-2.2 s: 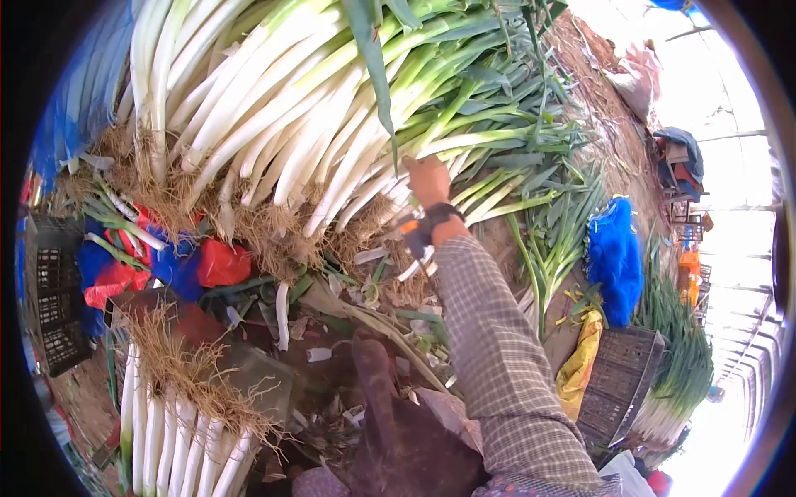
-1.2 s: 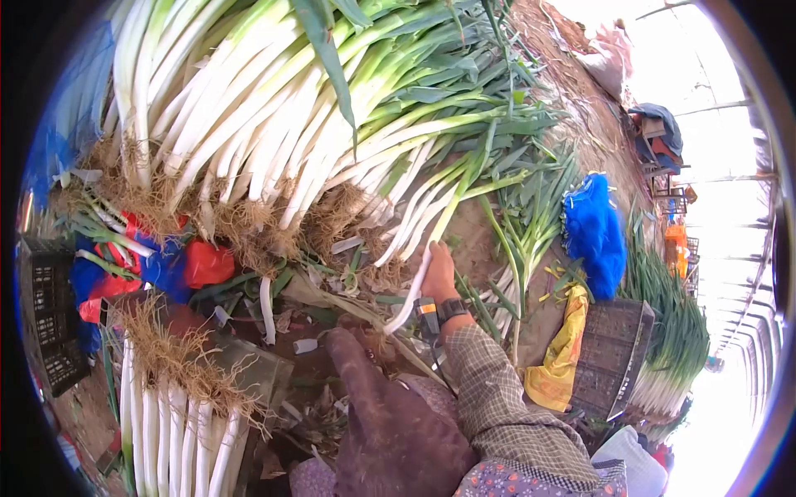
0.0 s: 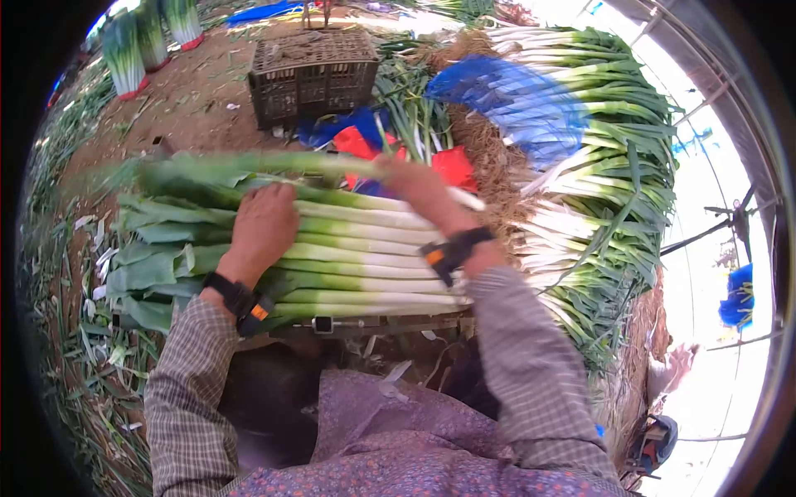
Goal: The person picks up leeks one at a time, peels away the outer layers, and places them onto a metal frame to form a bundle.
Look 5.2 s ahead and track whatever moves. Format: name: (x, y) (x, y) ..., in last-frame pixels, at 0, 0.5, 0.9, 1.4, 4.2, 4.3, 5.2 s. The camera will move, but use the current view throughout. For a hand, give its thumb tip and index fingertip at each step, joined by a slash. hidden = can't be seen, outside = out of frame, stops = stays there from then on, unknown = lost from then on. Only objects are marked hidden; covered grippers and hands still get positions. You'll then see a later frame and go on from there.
leek with white stalk and green leaves: (311, 163) (318, 198) (322, 210) (316, 212) (315, 206) (315, 206) hidden
leek with white stalk and green leaves: hidden hidden hidden hidden (580, 332) (604, 318) (312, 181)
left hand: (291, 211)/(289, 197) (275, 195)/(283, 162) (284, 193)/(287, 180) (289, 198)/(283, 193) (275, 197)/(275, 192) (279, 197)/(278, 189) (286, 196)/(280, 189)
right hand: (388, 180)/(379, 164) (388, 200)/(376, 187) (387, 210)/(375, 201) (444, 219)/(436, 213) (580, 332)/(577, 326) (613, 319)/(611, 309) (358, 195)/(342, 179)

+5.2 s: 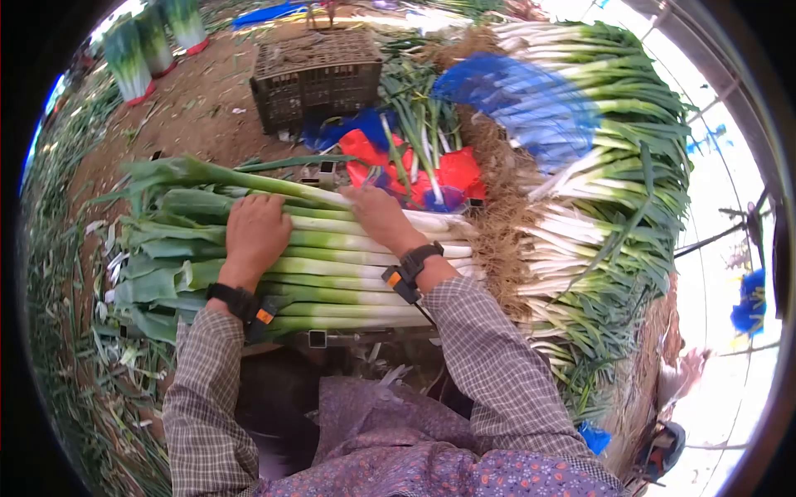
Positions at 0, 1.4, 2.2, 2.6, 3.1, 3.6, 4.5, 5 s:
leek with white stalk and green leaves: (311, 194) (309, 193) (302, 199) (297, 197) (326, 203) (332, 205) hidden hidden
slender leek with roots: hidden hidden hidden hidden hidden hidden (567, 318) (555, 351)
left hand: (283, 212)/(278, 204) (203, 183)/(194, 188) (166, 182)/(160, 180) (141, 187)/(125, 184) (209, 155)/(209, 140) (271, 213)/(273, 198) (268, 207)/(258, 190) (265, 207)/(256, 187)
right hand: (358, 207)/(341, 191) (415, 221)/(410, 210) (417, 220)/(412, 210) (415, 221)/(412, 212) (414, 220)/(410, 213) (414, 222)/(404, 218) (551, 310)/(551, 305) (535, 340)/(536, 342)

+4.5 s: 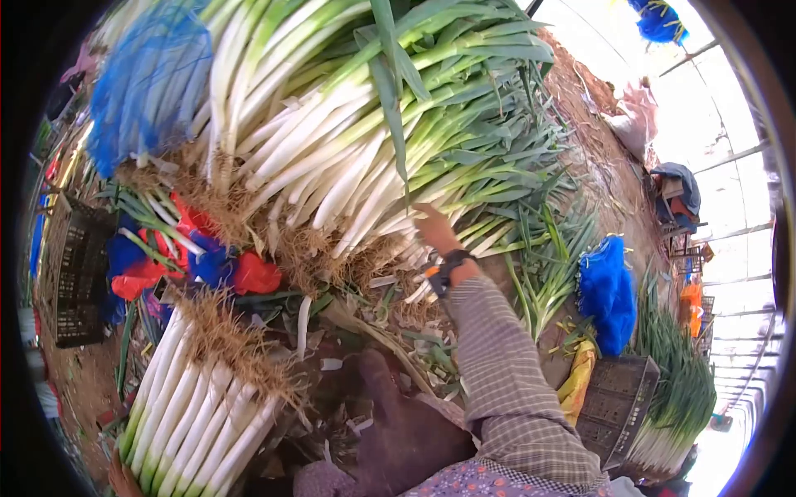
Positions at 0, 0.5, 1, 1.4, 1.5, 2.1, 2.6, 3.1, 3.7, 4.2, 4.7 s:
slender leek with roots: (445, 206) (469, 253) (474, 250) (474, 250) (474, 250) hidden hidden hidden hidden hidden hidden
leek with white stalk and green leaves: hidden (445, 180) (441, 185) (469, 233) (468, 253) (476, 246) hidden (110, 455) (126, 417) (124, 419) (129, 413)
left hand: (124, 464)/(115, 453) (125, 465)/(112, 453) (125, 457)/(107, 447) (126, 465)/(112, 451) (124, 465)/(110, 450) (124, 462)/(115, 449) (123, 476)/(116, 465) stops
right hand: (414, 220)/(413, 210) (437, 258)/(441, 255) (406, 211)/(411, 202) (441, 287)/(442, 277) (440, 328)/(444, 307) (470, 264)/(461, 261) unknown

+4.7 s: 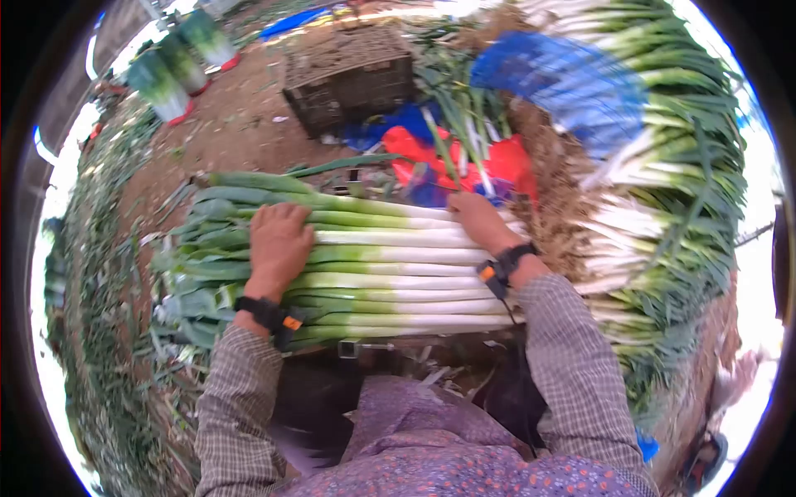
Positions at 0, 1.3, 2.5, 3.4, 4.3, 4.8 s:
leek with white stalk and green leaves: (367, 206) (365, 211) (341, 202) (358, 207) (364, 202) (364, 202)
left hand: (307, 228)/(305, 212) (307, 205)/(309, 187) (270, 190)/(261, 193) (321, 210)/(305, 187) (332, 231)/(320, 191) (333, 225)/(319, 191)
right hand: (454, 210)/(453, 210) (458, 221)/(448, 214) (458, 221)/(449, 212) (459, 225)/(449, 210) (443, 245)/(443, 242) (440, 243)/(442, 240)

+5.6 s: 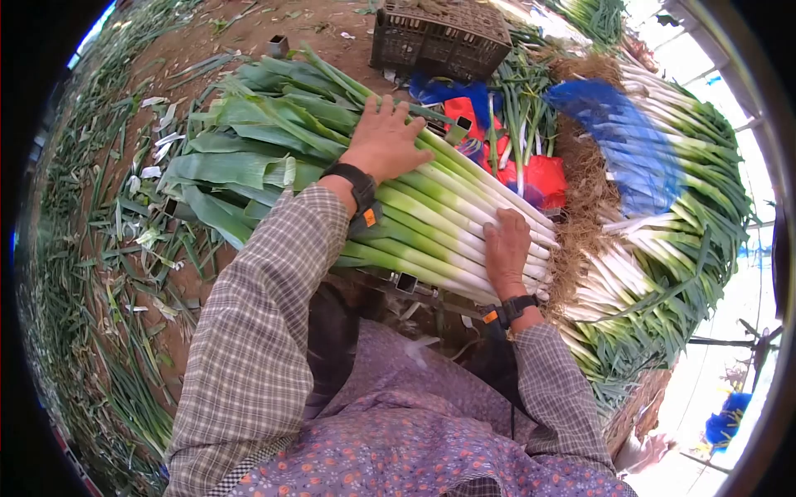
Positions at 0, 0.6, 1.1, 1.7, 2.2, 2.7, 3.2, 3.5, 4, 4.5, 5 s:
left hand: (428, 152)/(418, 117) (428, 155)/(416, 120) (430, 152)/(415, 115) (241, 214)/(236, 182) (240, 230)/(218, 200) (332, 296)/(335, 268) (455, 287)/(482, 272) (396, 268)/(416, 247) (257, 106)/(268, 96) (219, 132)/(224, 107) (203, 147)/(212, 130)
right hand: (487, 226)/(499, 212) (480, 218)/(491, 210) (481, 191)/(493, 175) (482, 191)/(493, 180) (480, 190)/(493, 177) (478, 189)/(490, 180) (481, 191)/(494, 178) (483, 195)/(492, 178) (483, 193)/(491, 177) (484, 194)/(493, 179) (490, 179)/(501, 165)

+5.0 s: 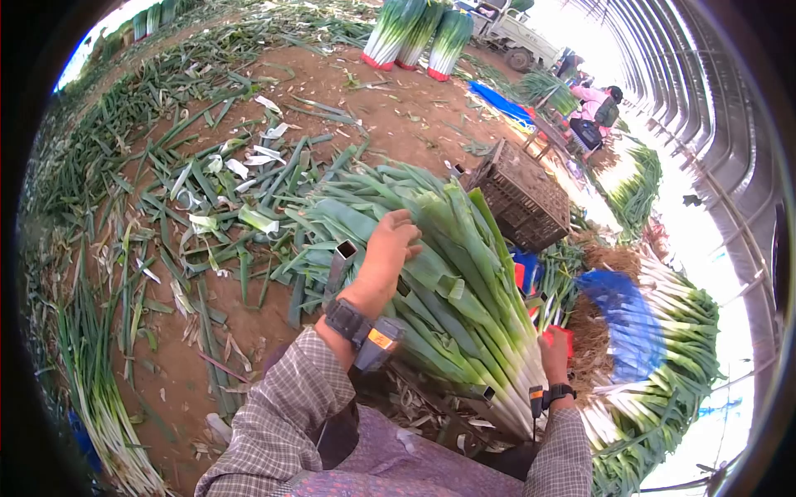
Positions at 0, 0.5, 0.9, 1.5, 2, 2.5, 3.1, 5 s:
left hand: (413, 228)/(407, 213) (399, 200)/(410, 195) (395, 201)/(401, 205) (326, 253)/(411, 250) (505, 454)/(507, 447) (501, 470)/(495, 469) (530, 387)/(518, 395) unknown
right hand: (543, 338)/(550, 330) (458, 239)/(455, 228) (470, 236)/(473, 210) (401, 396)/(382, 364) (568, 451)/(568, 447) (540, 345)/(537, 333) (596, 382)/(588, 380) unknown

